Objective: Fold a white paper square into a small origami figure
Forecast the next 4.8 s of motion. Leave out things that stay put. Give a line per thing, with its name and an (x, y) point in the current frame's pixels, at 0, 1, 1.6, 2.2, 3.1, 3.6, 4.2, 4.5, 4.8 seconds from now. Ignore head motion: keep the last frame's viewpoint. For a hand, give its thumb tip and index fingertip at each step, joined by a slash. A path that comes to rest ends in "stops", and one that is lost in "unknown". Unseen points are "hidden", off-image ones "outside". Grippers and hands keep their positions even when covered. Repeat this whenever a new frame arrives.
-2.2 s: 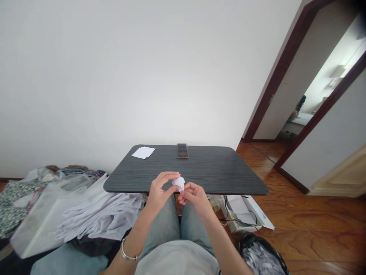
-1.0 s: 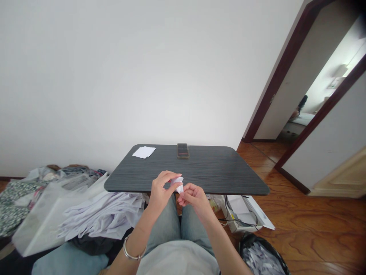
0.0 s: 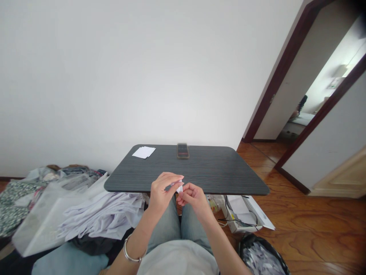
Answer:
left hand: (180, 182)/(184, 180) (176, 181)/(180, 177) (176, 183)/(177, 177) (181, 187)/(183, 177) (180, 182)/(180, 176) (179, 180)/(176, 175) (181, 182)/(179, 176) stops
right hand: (179, 192)/(181, 193) (179, 192)/(181, 193) (182, 189)/(183, 187) (188, 188)/(184, 188) (190, 189)/(182, 188) (189, 187)/(188, 186) (184, 186)/(184, 190) (184, 184)/(185, 186) (184, 186)/(186, 183)

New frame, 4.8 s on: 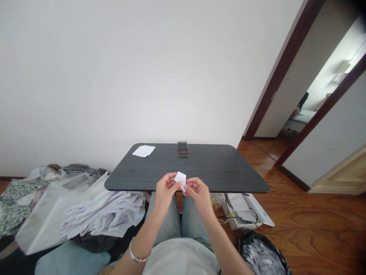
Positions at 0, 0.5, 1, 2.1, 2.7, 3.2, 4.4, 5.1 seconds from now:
right hand: (184, 186)/(187, 183) (183, 187)/(184, 187) (180, 187)/(179, 192) (181, 185)/(181, 192) (180, 187)/(181, 193) (185, 183)/(187, 190) (188, 182)/(189, 192) (191, 181)/(191, 189)

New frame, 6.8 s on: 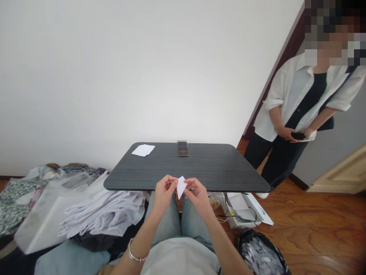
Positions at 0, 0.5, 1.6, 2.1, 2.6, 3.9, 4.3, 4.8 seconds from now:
left hand: (179, 181)/(178, 183) (181, 186)/(183, 184) (184, 183)/(180, 186) (185, 183)/(183, 181) (182, 181)/(181, 187) (178, 180)/(181, 184) (183, 185)/(182, 189) (178, 181)/(181, 184)
right hand: (184, 190)/(185, 184) (188, 185)/(189, 185) (188, 183)/(190, 185) (188, 183)/(189, 180) (185, 184)/(186, 191) (187, 184)/(186, 192) (184, 187)/(185, 196) (187, 184)/(188, 193)

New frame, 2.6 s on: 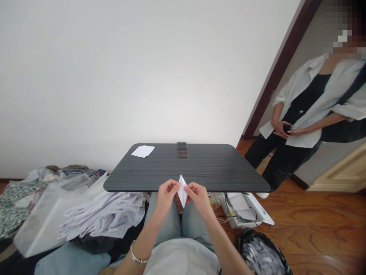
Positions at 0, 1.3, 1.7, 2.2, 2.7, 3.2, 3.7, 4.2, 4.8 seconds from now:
left hand: (181, 183)/(180, 189) (178, 182)/(180, 186) (182, 188)/(182, 192) (178, 184)/(181, 187) (178, 181)/(178, 191) (175, 185)/(175, 191) (174, 184)/(174, 184) (174, 181)/(174, 185) (178, 185)/(177, 188)

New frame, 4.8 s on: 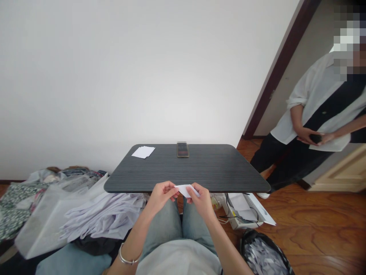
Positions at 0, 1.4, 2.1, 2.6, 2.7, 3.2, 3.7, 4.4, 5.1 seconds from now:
left hand: (179, 188)/(178, 191) (189, 200)/(185, 195) (184, 190)/(184, 194) (176, 184)/(178, 187) (176, 184)/(177, 188) (178, 185)/(178, 180) (179, 187)/(178, 182) (182, 191)/(181, 181) (182, 192)/(185, 185)
right hand: (187, 187)/(189, 196) (190, 191)/(191, 202) (191, 192)/(193, 199) (190, 193)/(191, 199) (190, 193)/(191, 200) (195, 193)/(193, 194) (194, 197)/(186, 195) (190, 194)/(187, 192) (191, 196)/(188, 186)

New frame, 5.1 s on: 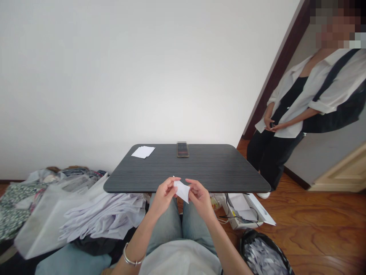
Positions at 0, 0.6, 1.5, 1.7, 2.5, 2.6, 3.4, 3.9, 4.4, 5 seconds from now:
left hand: (179, 187)/(182, 180) (182, 189)/(184, 188) (183, 193)/(185, 187) (181, 191)/(184, 186) (187, 198)/(189, 187) (186, 196)/(189, 186) (183, 189)/(186, 190) (183, 191)/(183, 196) (182, 195)/(184, 192) (180, 192)/(184, 190)
right hand: (188, 191)/(186, 182) (189, 189)/(187, 187) (189, 191)/(187, 190) (187, 196)/(184, 193) (192, 191)/(190, 191) (192, 191)/(190, 191) (188, 190)/(188, 190) (189, 190)/(188, 190) (193, 194)/(186, 189) (191, 194)/(187, 193)

